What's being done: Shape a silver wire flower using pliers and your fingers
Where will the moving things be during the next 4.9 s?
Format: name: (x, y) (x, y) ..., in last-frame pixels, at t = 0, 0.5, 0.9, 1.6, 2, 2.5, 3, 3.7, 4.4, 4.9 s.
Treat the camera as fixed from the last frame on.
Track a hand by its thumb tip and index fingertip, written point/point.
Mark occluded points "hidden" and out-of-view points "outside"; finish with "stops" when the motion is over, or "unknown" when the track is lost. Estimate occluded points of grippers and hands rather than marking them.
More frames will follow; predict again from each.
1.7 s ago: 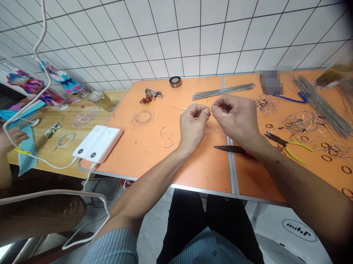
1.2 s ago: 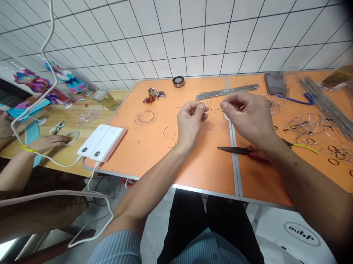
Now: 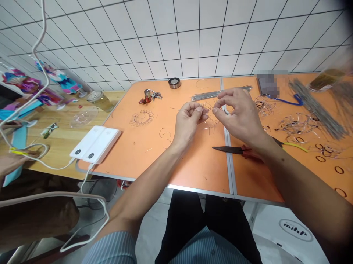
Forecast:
silver wire flower: (211, 117) (210, 120) (210, 124) (214, 126) (212, 126) (216, 124) (215, 124) (215, 131) stops
left hand: (201, 107)/(200, 110) (203, 108)/(203, 111) (206, 111)/(206, 114) (214, 117)/(211, 122) (212, 116)/(211, 120) (214, 118)/(213, 122) (211, 118)/(211, 121) (222, 114)/(215, 127) (225, 114)/(215, 125) (221, 113)/(214, 124)

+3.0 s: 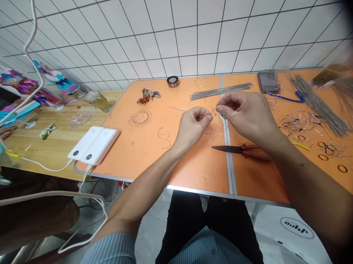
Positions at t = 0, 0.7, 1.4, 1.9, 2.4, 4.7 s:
silver wire flower: (214, 122) (214, 130) (213, 130) (212, 130) (215, 131) (209, 123)
red-handled large pliers: (245, 150) (245, 150) (245, 150) (245, 150) (245, 150) (270, 161)
left hand: (211, 117)/(210, 120) (222, 113)/(214, 125) (224, 113)/(214, 124) (220, 111)/(214, 123) (228, 118)/(210, 130) (208, 113)/(202, 115)
right hand: (220, 108)/(218, 112) (218, 111)/(215, 115) (217, 111)/(216, 115) (218, 112)/(217, 115) (215, 114)/(214, 118) (269, 166)/(268, 168)

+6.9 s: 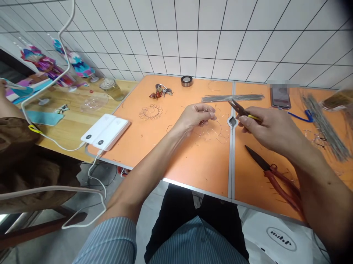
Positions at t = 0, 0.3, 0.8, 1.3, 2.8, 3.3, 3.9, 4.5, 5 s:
silver wire flower: (211, 125) (209, 128) (209, 131) stops
yellow-handled small pliers: (247, 114) (240, 124) (236, 130) (235, 131) stops
left hand: (216, 116)/(213, 113) (215, 120)/(213, 117) (217, 122)/(214, 119) (216, 123)/(216, 121) (219, 126)/(216, 122) (219, 126)/(217, 122) (218, 124)/(216, 122) (225, 120)/(215, 121) (225, 121)/(216, 121)
right hand: (241, 116)/(239, 124) (232, 127)/(237, 131) (228, 132)/(241, 138) (227, 131)/(237, 139) (228, 133)/(241, 140) stops

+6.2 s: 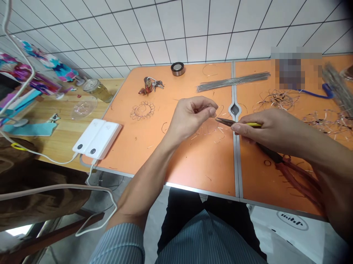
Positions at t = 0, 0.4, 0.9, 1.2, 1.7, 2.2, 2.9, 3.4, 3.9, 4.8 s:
silver wire flower: (210, 125) (208, 113) (211, 123) (215, 127) (214, 129) (215, 128) (211, 116) (214, 124) (217, 132) (217, 126)
yellow-handled small pliers: (239, 125) (225, 149) (247, 126) (244, 128) (243, 129) (244, 127) (232, 144) (226, 153) stops
left hand: (225, 107)/(216, 110) (217, 99)/(207, 101) (226, 111)/(217, 109) (229, 118)/(220, 115) (230, 118)/(222, 117) (231, 117)/(224, 121) (220, 102)/(209, 102) (227, 118)/(220, 113) (224, 126)/(224, 122) (218, 126)/(220, 112)
right hand: (229, 125)/(251, 140) (220, 148)/(232, 154) (240, 123)/(267, 137) (234, 127)/(258, 142) (232, 126)/(249, 143) (230, 125)/(248, 143) unknown

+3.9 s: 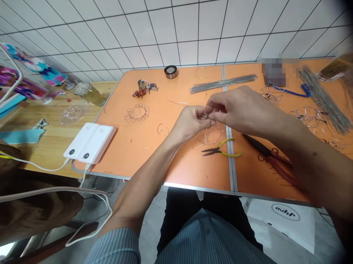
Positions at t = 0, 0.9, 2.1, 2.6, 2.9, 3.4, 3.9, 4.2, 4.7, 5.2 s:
silver wire flower: (210, 130) (210, 125) (206, 127) (207, 126) (206, 126) (205, 127) (204, 128) (206, 127) (207, 126) (206, 123)
left hand: (217, 124)/(216, 120) (211, 125)/(212, 111) (209, 121)/(209, 118) (208, 120)/(207, 116) (207, 118)/(207, 113) (210, 112)/(204, 117) (209, 112)/(202, 120) (209, 113)/(205, 119) (208, 114)/(205, 119) (213, 106)/(203, 115)
right hand: (213, 114)/(208, 116) (211, 112)/(207, 117) (216, 107)/(206, 112) (215, 106)/(206, 109) (215, 105)/(210, 109) (211, 104)/(206, 107) (208, 104)/(204, 107) (208, 105)/(207, 109) (203, 105)/(199, 105) (214, 108)/(212, 103)

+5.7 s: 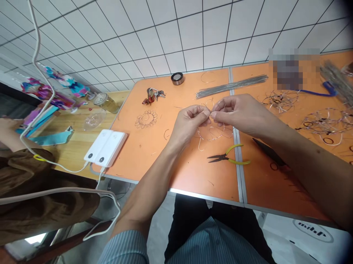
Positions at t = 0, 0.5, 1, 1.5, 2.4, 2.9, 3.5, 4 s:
left hand: (216, 109)/(209, 117) (215, 108)/(206, 110) (211, 106)/(206, 110) (211, 105)/(205, 112) (217, 107)/(209, 112) (209, 103)/(203, 110) (211, 103)/(203, 111) (216, 105)/(207, 112)

